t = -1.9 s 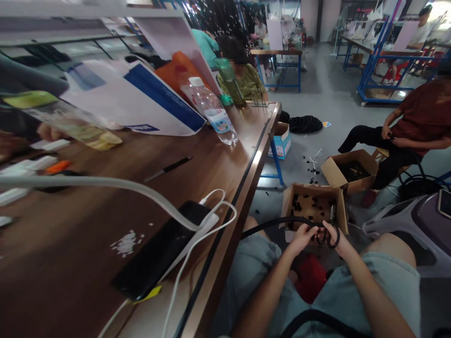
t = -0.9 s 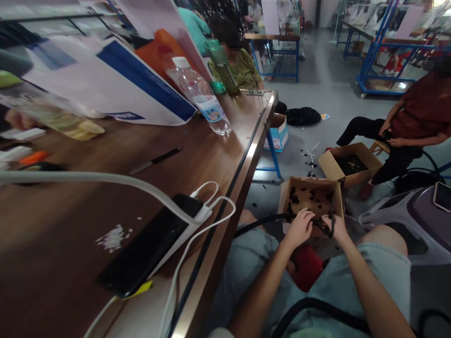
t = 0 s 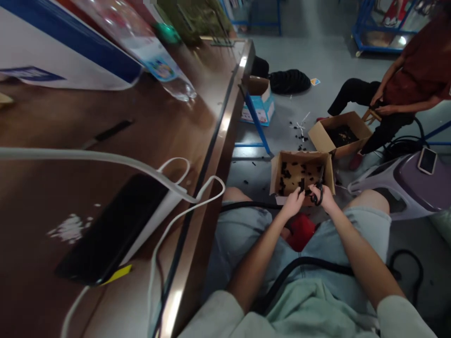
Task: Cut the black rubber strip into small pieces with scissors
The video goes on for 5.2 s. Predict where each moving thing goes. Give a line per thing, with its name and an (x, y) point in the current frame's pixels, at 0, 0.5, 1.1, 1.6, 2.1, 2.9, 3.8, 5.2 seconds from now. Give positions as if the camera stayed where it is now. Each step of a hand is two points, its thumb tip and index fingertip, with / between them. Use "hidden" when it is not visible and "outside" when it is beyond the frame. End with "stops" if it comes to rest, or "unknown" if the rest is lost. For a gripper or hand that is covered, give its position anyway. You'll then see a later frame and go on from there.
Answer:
long black rubber strip: (272, 206) (271, 210) (269, 210) (269, 204) (264, 183) (270, 183) (268, 180) (274, 177)
black-handled scissors: (319, 192) (320, 190) (318, 192) (322, 189) (328, 194) (323, 201) (313, 195) (311, 195)
left hand: (305, 192)/(307, 195) (309, 194)/(309, 199) (301, 183)/(303, 192) (300, 187)/(297, 184) (290, 186)/(297, 181) (297, 193)/(305, 189) (303, 187)/(305, 198) (304, 193)/(304, 196)
right hand: (309, 186)/(310, 189) (312, 184)/(312, 187) (307, 190)/(310, 192) (312, 187)/(315, 189) (320, 197)/(324, 197) (317, 206)/(320, 205) (312, 198)/(316, 198) (310, 197)/(315, 193)

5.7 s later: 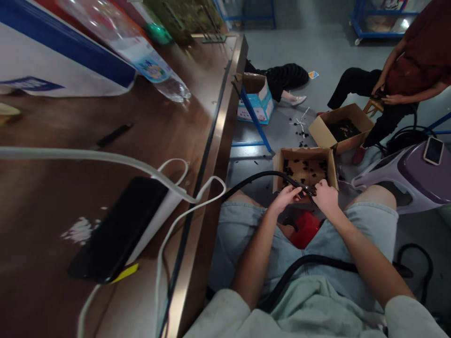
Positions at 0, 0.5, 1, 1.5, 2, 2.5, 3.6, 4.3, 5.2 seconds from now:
long black rubber strip: (273, 174) (270, 171) (272, 171) (274, 172) (276, 179) (273, 193) (268, 197) (269, 197) (268, 202)
black-handled scissors: (311, 192) (315, 190) (321, 190) (314, 196) (320, 192) (322, 192) (317, 191) stops
right hand: (314, 192)/(317, 190) (317, 191)/(319, 188) (314, 189)/(321, 193) (303, 191)/(306, 197) (310, 185)/(313, 191) (311, 185)/(313, 191) (305, 188)/(307, 187) stops

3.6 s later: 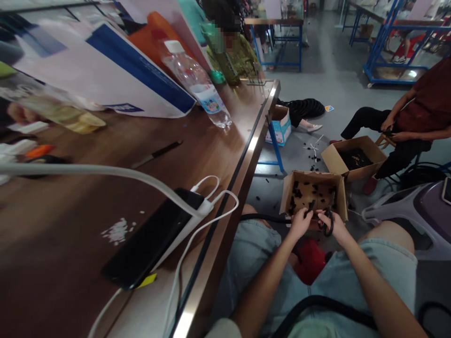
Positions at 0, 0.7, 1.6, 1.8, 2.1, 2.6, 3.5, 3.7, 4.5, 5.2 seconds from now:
long black rubber strip: (278, 220) (279, 219) (277, 225) (276, 227) (276, 229) (273, 234) (279, 223) (278, 227) stops
left hand: (311, 211)/(310, 216) (315, 211)/(315, 217) (306, 209)/(308, 201) (307, 212)/(313, 206) (314, 215)/(314, 214) (321, 240)/(318, 227) (315, 219)/(308, 219) (315, 214)/(308, 217) (314, 214)/(314, 213) (317, 215)/(316, 217)

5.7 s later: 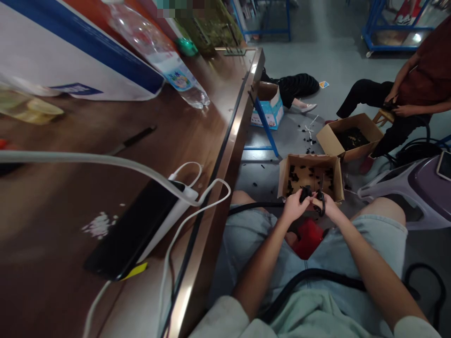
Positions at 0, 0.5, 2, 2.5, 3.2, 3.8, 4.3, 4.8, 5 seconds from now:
long black rubber strip: (273, 205) (272, 204) (279, 198) (279, 194) (282, 195) (283, 193) (283, 190) (280, 188) (279, 183)
black-handled scissors: (321, 201) (323, 199) (333, 208) (332, 208) (329, 209) (329, 208) (327, 209) (326, 207) (330, 203)
left hand: (308, 197)/(306, 198) (303, 196)/(303, 195) (311, 208)/(316, 192) (308, 206)/(314, 188) (308, 209)/(320, 193) (309, 210)/(320, 194) (311, 211)/(325, 200) (313, 209)/(312, 186) (309, 198)/(307, 194)
right hand: (309, 199)/(314, 201) (312, 196)/(316, 196) (328, 210)/(334, 205) (329, 207)/(334, 209) (328, 212)/(332, 209) (326, 216)/(331, 211) (322, 213)/(328, 208) (323, 212)/(330, 211) (324, 206)/(331, 208)

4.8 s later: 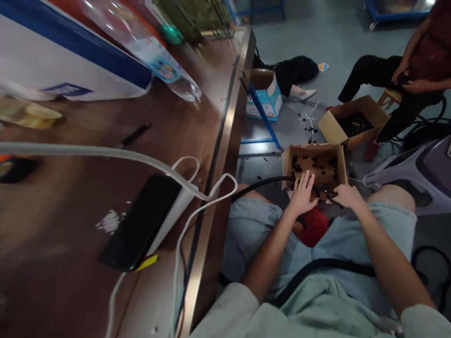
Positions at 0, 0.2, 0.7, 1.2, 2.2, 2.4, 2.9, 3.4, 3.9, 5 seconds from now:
long black rubber strip: (283, 178) (282, 174) (282, 176) (277, 178) (284, 172) (285, 173) (282, 174) (276, 171) (277, 172) (286, 176)
black-handled scissors: (331, 195) (335, 192) (324, 187) (321, 188) (326, 188) (328, 189) (328, 190) (328, 184) (332, 185) (331, 188)
left hand: (318, 197)/(316, 175) (313, 187)/(311, 183) (308, 177)/(316, 189) (312, 182)/(313, 190) (319, 184)/(321, 188) (318, 185)/(321, 189) (318, 187)/(320, 189) (301, 174)/(304, 179) (307, 177)/(304, 174) (320, 192)/(321, 197)
right hand: (328, 200)/(336, 200) (329, 195)/(336, 196) (326, 189)/(327, 186) (324, 192)/(322, 187) (330, 190)/(330, 187) (329, 190)/(331, 187) (330, 190)/(331, 187) (328, 187)/(332, 182) (322, 185)/(326, 187) (320, 183)/(325, 189)

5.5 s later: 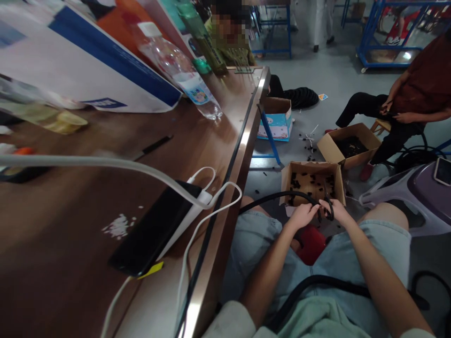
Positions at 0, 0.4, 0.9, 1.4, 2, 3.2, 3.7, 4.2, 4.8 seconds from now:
long black rubber strip: (286, 193) (282, 202) (279, 212) (280, 207) (277, 204) (274, 197) (277, 190) (275, 194) (272, 199)
black-handled scissors: (329, 207) (331, 206) (330, 205) (336, 202) (334, 205) (338, 205) (333, 201) (333, 211) (335, 198)
left hand: (318, 206)/(319, 213) (318, 210)/(321, 203) (312, 197)/(313, 206) (315, 208)/(314, 197) (307, 198)/(305, 195) (299, 197)/(305, 192) (298, 197)/(308, 193) unknown
right hand: (318, 200)/(323, 208) (321, 199)/(324, 208) (319, 199)/(325, 206) (326, 194)/(331, 202) (323, 201)/(328, 204) (337, 209)/(339, 204) (337, 206)/(339, 202) (332, 212)/(336, 214) (340, 202)/(337, 198)

